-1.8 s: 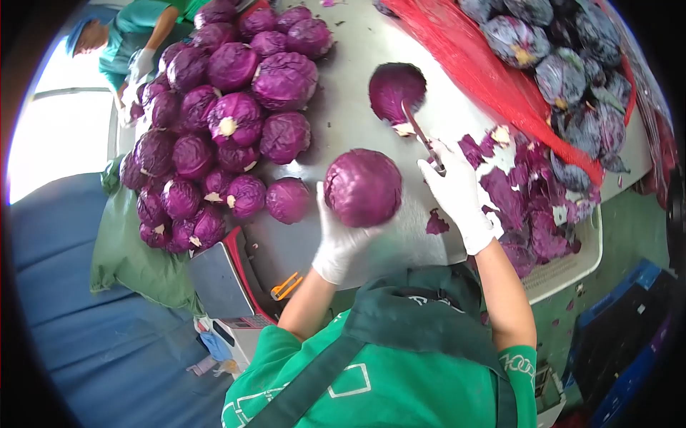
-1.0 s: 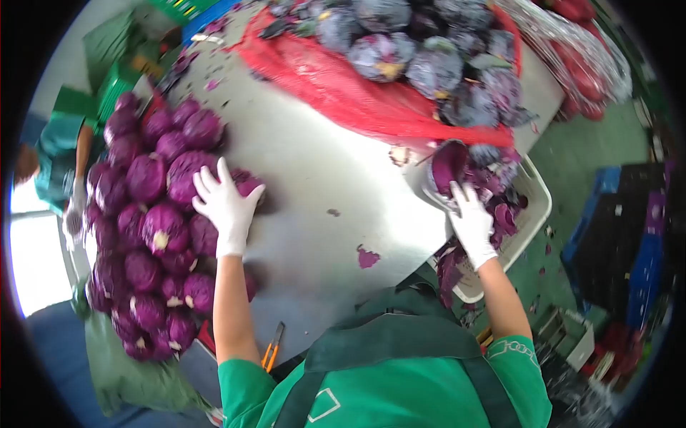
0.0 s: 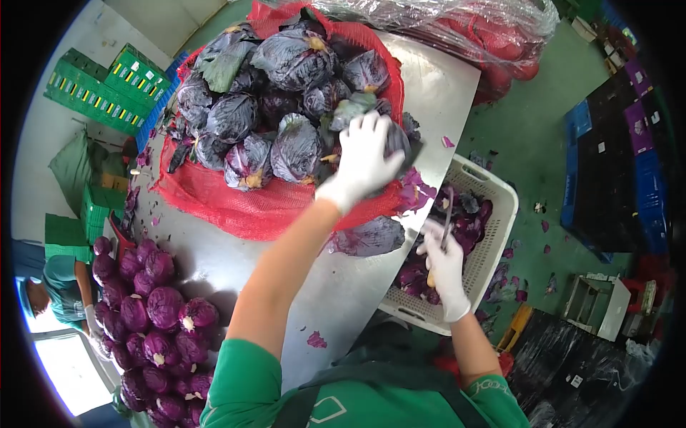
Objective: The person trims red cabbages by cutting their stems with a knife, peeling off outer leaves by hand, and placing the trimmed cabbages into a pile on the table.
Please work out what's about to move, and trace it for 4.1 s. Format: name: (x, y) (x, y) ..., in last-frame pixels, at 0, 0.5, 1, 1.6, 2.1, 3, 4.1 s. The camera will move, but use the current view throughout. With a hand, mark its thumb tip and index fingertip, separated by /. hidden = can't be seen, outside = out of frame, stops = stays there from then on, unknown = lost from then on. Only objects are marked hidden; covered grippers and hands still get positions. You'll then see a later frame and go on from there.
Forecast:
large red cabbage: (384, 148) (364, 220) (324, 307) (346, 304) (348, 303) (348, 306) (341, 313)
curved knife: (447, 227) (400, 182) (336, 289) (355, 292) (357, 299) (368, 286) (400, 256)
left hand: (399, 154)/(387, 121) (369, 238)/(333, 184) (319, 334)/(298, 295) (357, 332)/(321, 288) (363, 330)/(328, 284) (365, 339)/(326, 292) (350, 345)/(317, 301)
right hand: (425, 234)/(424, 224) (380, 212)/(392, 184) (336, 317)/(334, 277) (349, 323)/(362, 287) (355, 316)/(368, 312) (359, 311)/(377, 303) (407, 270)/(409, 262)

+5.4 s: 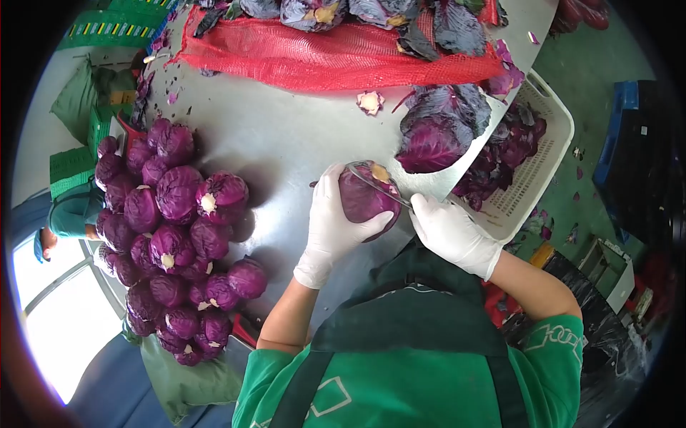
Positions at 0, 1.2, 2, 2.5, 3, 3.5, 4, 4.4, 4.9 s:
large red cabbage: (369, 198) (369, 192) (367, 193) (350, 195) (348, 195) (346, 185) (350, 193) (352, 187) (359, 203)
curved knife: (388, 194) hidden (379, 165) (413, 62) (361, 197) (351, 178) (363, 167) (358, 178) (380, 175)
large purple cabbage leaf: hidden hidden hidden (387, 99) (372, 105) stops
left hand: (386, 216)/(344, 168) (366, 188)/(346, 153) (368, 192)/(353, 152) (344, 211)/(308, 184) (359, 206)/(321, 163) (353, 192)/(327, 154) (357, 206)/(330, 162) (359, 196)/(335, 152) (369, 233)/(334, 172)
right hand: (415, 212)/(421, 209) (399, 202)/(399, 166) (393, 178)/(402, 171) (421, 108)/(431, 80) (381, 208)/(370, 164) (372, 184)/(355, 147) (383, 178)/(372, 138) (380, 184)/(364, 150) (396, 92)/(397, 84)

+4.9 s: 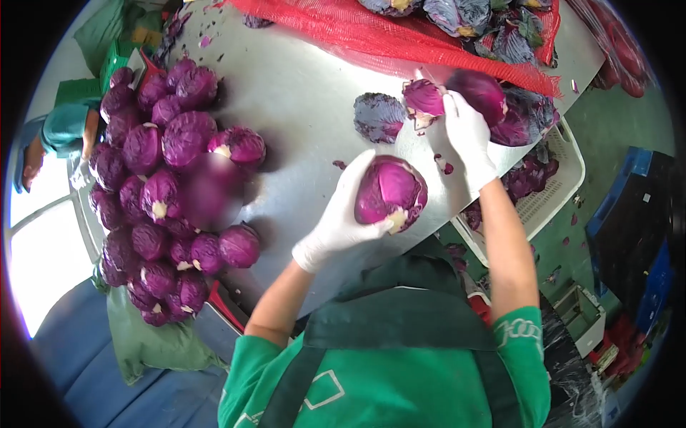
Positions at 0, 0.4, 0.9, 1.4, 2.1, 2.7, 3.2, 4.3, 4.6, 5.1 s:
large red cabbage: (390, 193) (377, 187) (391, 191) (391, 195) (388, 199) (385, 211) (383, 207) (382, 220) stops
curved knife: (418, 171) (437, 173) (434, 180) (481, 148) (391, 188) (386, 176) (468, 117) (392, 181) (392, 187) (391, 178)
left hand: (393, 225)/(372, 156) (384, 209)/(355, 153) (399, 217)/(371, 158) (394, 222)/(374, 164) (401, 215)/(366, 165) (397, 241)/(371, 168) (387, 235)/(359, 168) (383, 252)/(376, 194) (383, 254)/(384, 200) (380, 256)/(391, 197)
right hand: (446, 96)/(446, 89) (404, 191)/(430, 146) (420, 187)/(429, 175) (471, 155)/(474, 144) (417, 195)/(419, 183) (390, 211)/(388, 168) (462, 130)/(467, 136) (395, 211)/(401, 186) (402, 220)/(407, 193) (411, 199)/(413, 192)

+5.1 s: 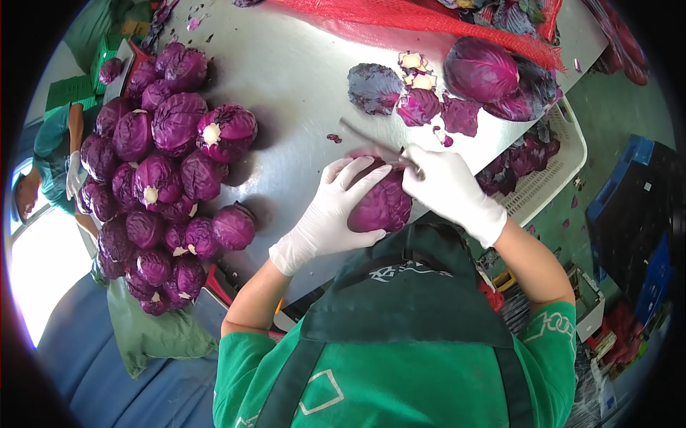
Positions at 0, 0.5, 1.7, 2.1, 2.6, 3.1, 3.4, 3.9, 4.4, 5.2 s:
large red cabbage: (377, 196) (369, 196) (385, 177) (382, 172) (384, 175) (368, 191) (358, 193) (368, 197) (375, 176) (381, 179)
curved knife: (388, 150) (378, 183) (432, 149) (391, 178) (392, 151) (425, 106) (372, 161) (437, 142) (387, 191) (406, 148)
left hand: (377, 233)/(388, 169) (376, 226)/(357, 167) (403, 219)/(365, 148) (400, 211)/(360, 137) (405, 207)/(367, 139) (379, 225)/(340, 163) (379, 227)/(321, 171) (365, 238)/(352, 173) (390, 212)/(352, 144) (399, 212)/(354, 150)
right hand: (409, 172)/(411, 164) (381, 204)/(389, 171) (436, 170)/(435, 147) (408, 197)/(412, 151) (413, 172)/(414, 140) (429, 117)/(426, 112) (373, 199)/(393, 154) (430, 148)/(435, 147) (402, 210)/(412, 167) (419, 158)/(410, 140)

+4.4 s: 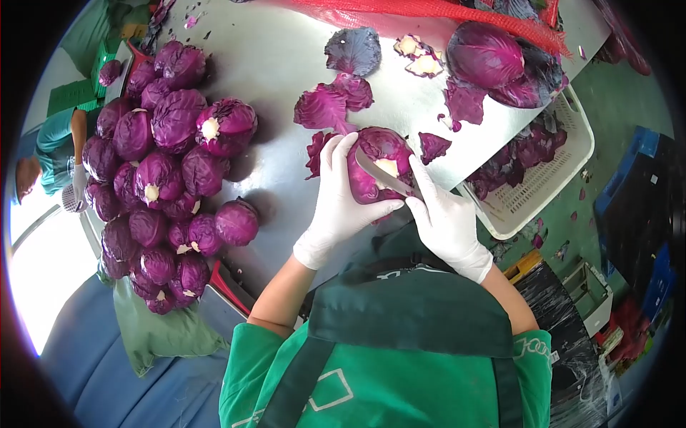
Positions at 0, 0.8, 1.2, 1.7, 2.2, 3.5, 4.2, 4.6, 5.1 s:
large red cabbage: (378, 166) (384, 168) (375, 176) (371, 168) (364, 167) (369, 168) (353, 184) (324, 190) (328, 174)
curved knife: (391, 181) (410, 136) (418, 115) (384, 173) (429, 144) (383, 141) (377, 130) (374, 126) (569, 96)
dark outer cabbage leaf: (530, 83) (530, 83) (530, 83) (530, 83) (530, 83) (530, 83) (530, 83) (530, 83) (543, 65)
bunch of torn magenta leaves: (332, 105) (332, 105) (332, 105) (332, 105) (332, 105) (332, 105) (332, 105) (414, 110) (524, 92)
left hand: (395, 204)/(353, 133) (404, 203)/(356, 139) (400, 209)/(338, 154) (399, 199)/(341, 147) (389, 194)/(331, 149) (388, 209)/(343, 139) (358, 229)/(326, 154) (328, 221)/(295, 162) (308, 176)/(348, 156)
right hand: (407, 201)/(416, 155) (423, 146)/(414, 127) (429, 151)/(434, 123) (398, 191)/(411, 147) (419, 148)/(428, 130) (398, 175)/(395, 134) (417, 108)/(424, 107) (370, 149)/(366, 130) (555, 99)/(560, 87)

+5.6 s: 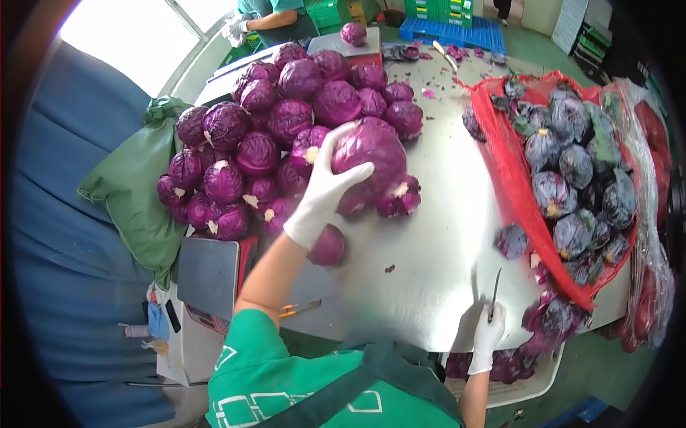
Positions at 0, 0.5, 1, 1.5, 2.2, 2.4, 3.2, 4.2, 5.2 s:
large red cabbage: (368, 158) (391, 81) stops
small red cabbage: (576, 166) (576, 166) (576, 166) (576, 166) (579, 167) (590, 182) (481, 326) (474, 326) (465, 327)
curved knife: (494, 297) (484, 295) (486, 296) (496, 250) (554, 355) (561, 322) hidden (480, 303) (484, 323)
blue-grey outer cabbage leaf: hidden hidden hidden hidden hidden hidden (510, 315) (537, 331) (537, 331)
left hand: (371, 167)/(356, 128) (405, 97)/(398, 67) (409, 79)/(384, 59) (470, 89)/(460, 64) (580, 184)/(576, 140) (596, 194)/(591, 165) (476, 348)/(498, 305) (464, 346)/(487, 308) (455, 347)/(482, 308)
right hand: (487, 307)/(489, 303) (479, 305)/(481, 300) (479, 305)/(482, 299) (483, 254)/(490, 237) (547, 347)/(552, 341) (552, 311)/(565, 303) (504, 325)/(506, 321) (469, 335)/(468, 334) (476, 345)/(482, 333)

